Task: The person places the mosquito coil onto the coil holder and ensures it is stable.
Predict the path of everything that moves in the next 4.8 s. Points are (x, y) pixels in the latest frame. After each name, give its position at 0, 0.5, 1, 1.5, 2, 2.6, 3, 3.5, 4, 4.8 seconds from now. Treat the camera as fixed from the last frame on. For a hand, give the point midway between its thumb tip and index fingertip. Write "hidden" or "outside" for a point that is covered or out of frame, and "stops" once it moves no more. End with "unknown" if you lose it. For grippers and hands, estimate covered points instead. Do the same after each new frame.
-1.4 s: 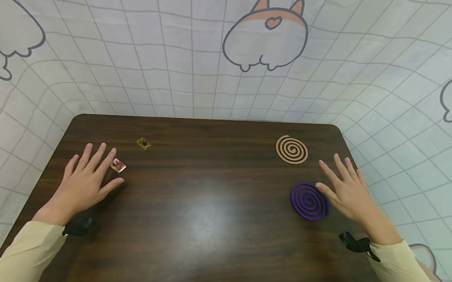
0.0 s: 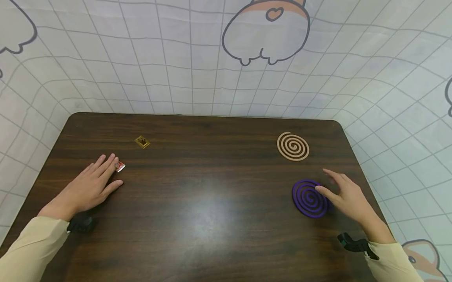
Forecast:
purple mosquito coil: (311, 199) (311, 199) (311, 199) (311, 198) (312, 198) (313, 197) (313, 197) (313, 198) (311, 195) (295, 192)
silver and red metal coil holder: (119, 165) (119, 165) (119, 166) (120, 166) (122, 167) (123, 168) (126, 169) (129, 170) (131, 171) (138, 171)
right hand: (316, 177) (315, 181) (311, 186) (310, 187) (310, 188) (314, 187) (314, 186) (314, 187) (311, 185) (296, 184)

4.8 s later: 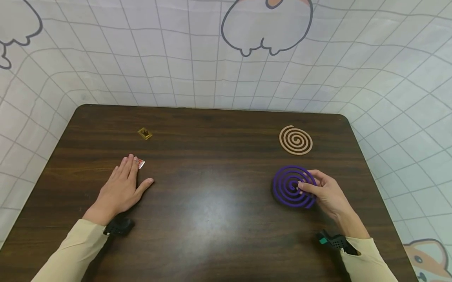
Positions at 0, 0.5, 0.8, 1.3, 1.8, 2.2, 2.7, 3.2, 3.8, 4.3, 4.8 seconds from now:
purple mosquito coil: (295, 186) (289, 184) (288, 185) (286, 186) (285, 187) (283, 188) (282, 188) (282, 187) (277, 186) (271, 186) (262, 185)
silver and red metal coil holder: (139, 163) (143, 164) (145, 165) (149, 166) (153, 168) (156, 169) (157, 169) hidden hidden hidden (167, 171)
right hand: (297, 179) (291, 178) (290, 178) (286, 183) (284, 181) (282, 181) (279, 182) (279, 181) (274, 179) (268, 179) (260, 178)

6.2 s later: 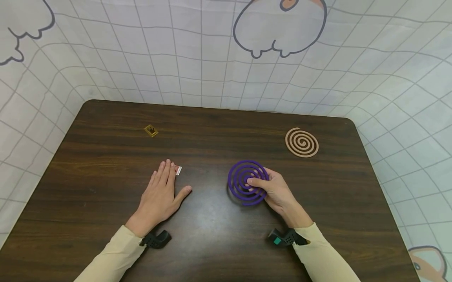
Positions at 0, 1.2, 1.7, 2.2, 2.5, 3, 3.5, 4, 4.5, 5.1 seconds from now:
purple mosquito coil: (248, 183) (237, 178) (233, 176) (228, 176) (227, 177) (225, 178) (222, 178) (220, 179) (218, 180) (216, 178)
right hand: (247, 175) (237, 170) (232, 169) (228, 169) (227, 169) (224, 169) (222, 170) (220, 171) (217, 172) (215, 171)

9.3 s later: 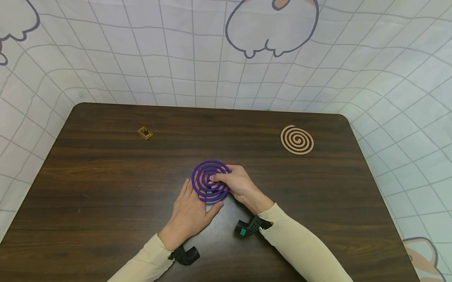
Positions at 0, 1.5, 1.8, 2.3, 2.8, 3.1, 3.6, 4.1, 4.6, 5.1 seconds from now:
right hand: (211, 174) (212, 174) (213, 173) (215, 171) (219, 170) (219, 172) (219, 172) (222, 167) (230, 161) (231, 161)

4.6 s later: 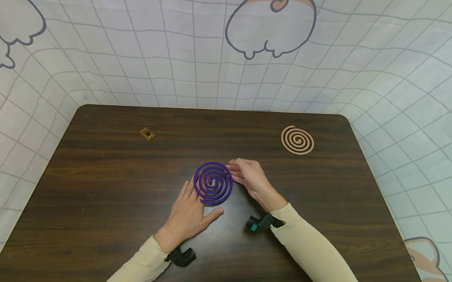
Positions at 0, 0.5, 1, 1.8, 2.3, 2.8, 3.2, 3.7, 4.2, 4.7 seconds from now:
right hand: (230, 161) (231, 161) (232, 160) (235, 157) (243, 154) (251, 151) (257, 149) (268, 146) (279, 142) (289, 137)

